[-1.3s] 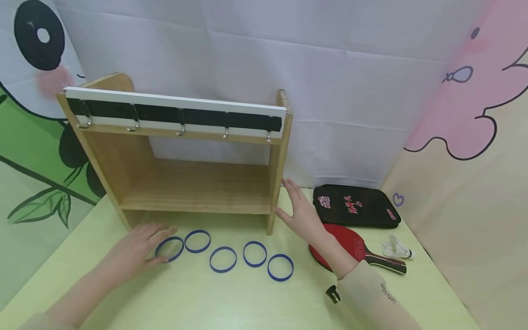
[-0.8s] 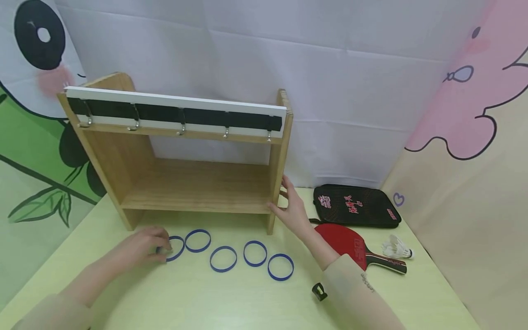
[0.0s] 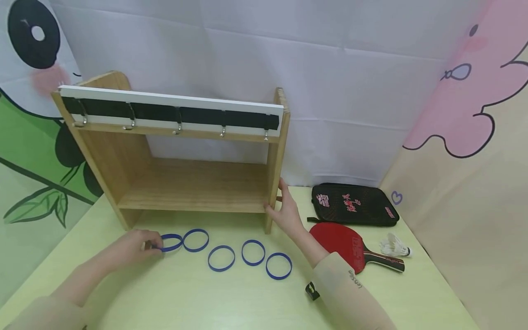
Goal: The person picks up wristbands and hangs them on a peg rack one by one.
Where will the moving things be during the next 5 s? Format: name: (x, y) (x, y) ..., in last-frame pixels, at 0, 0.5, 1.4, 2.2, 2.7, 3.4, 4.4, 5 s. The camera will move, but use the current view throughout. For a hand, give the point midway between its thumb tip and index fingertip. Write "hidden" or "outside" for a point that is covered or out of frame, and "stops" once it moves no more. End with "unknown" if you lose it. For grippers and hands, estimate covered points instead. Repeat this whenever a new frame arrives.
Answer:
blue wristband: (168, 243) (161, 243) (132, 206) (84, 138) (94, 139) (87, 140) stops
left hand: (157, 251) (155, 243) (120, 194) (55, 121) (69, 124) (74, 128) (177, 207) (188, 239)

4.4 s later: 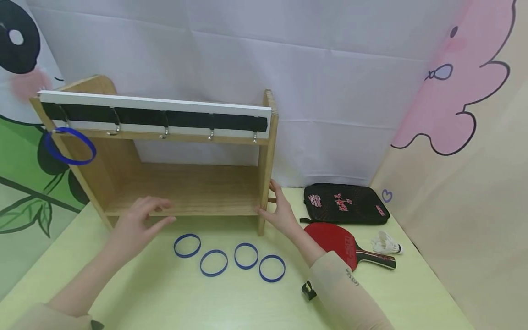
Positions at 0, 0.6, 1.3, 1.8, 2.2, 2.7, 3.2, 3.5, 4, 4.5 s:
blue wristband: (187, 246) (187, 246) (188, 246) (189, 242) (189, 238) (184, 233) (164, 217) (148, 198) (121, 154) (121, 146)
left hand: (167, 212) (178, 245) (175, 255) (175, 247) (176, 239) (173, 233) (154, 210) (133, 190) (97, 143) (96, 134)

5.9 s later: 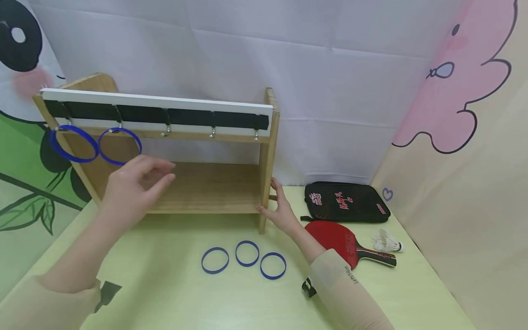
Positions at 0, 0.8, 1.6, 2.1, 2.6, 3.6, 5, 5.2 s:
blue wristband: (215, 260) (215, 260) (215, 260) (215, 261) (213, 261) (214, 246) (167, 159) (163, 150)
left hand: (166, 173) (205, 232) (208, 250) (208, 250) (209, 247) (209, 234) (140, 149) (136, 142)

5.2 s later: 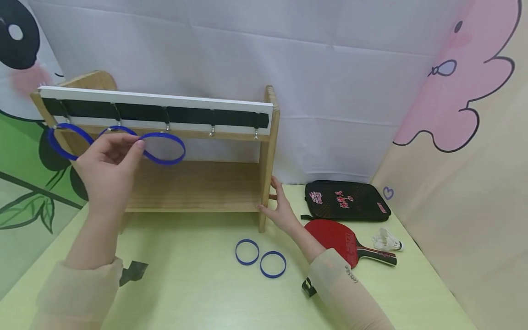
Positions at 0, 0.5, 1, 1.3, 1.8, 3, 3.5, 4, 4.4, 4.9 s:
left hand: (134, 141) (136, 135) (144, 142) (152, 147) (184, 175) (228, 245) (231, 256) (230, 255) (232, 254) (232, 249)

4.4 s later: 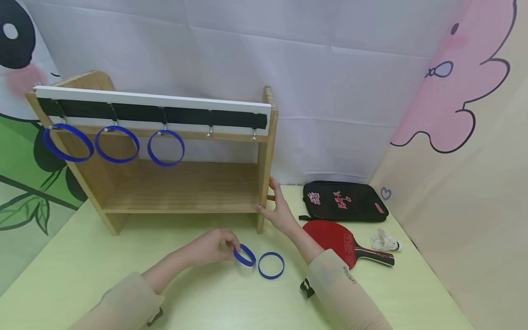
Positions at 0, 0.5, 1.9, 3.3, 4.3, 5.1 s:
blue wristband: (243, 255) (238, 254) (211, 180) (210, 150) stops
left hand: (230, 255) (230, 250) (191, 178) (189, 151) (234, 209) (250, 257)

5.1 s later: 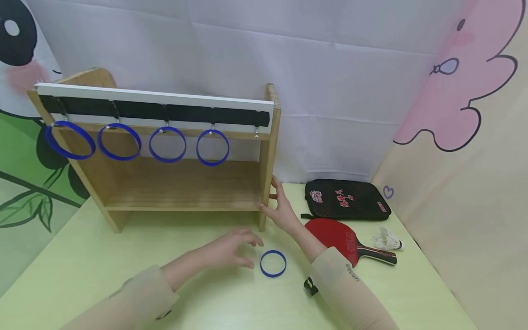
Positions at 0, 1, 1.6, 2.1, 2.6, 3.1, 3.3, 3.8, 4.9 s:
blue wristband: (273, 264) (271, 265) (262, 263) (253, 260) (246, 256) (242, 243) (240, 231) (249, 179) (253, 148)
left hand: (251, 255) (253, 266) (247, 259) (243, 256) (238, 250) (231, 237) (229, 225) (230, 176) (239, 159)

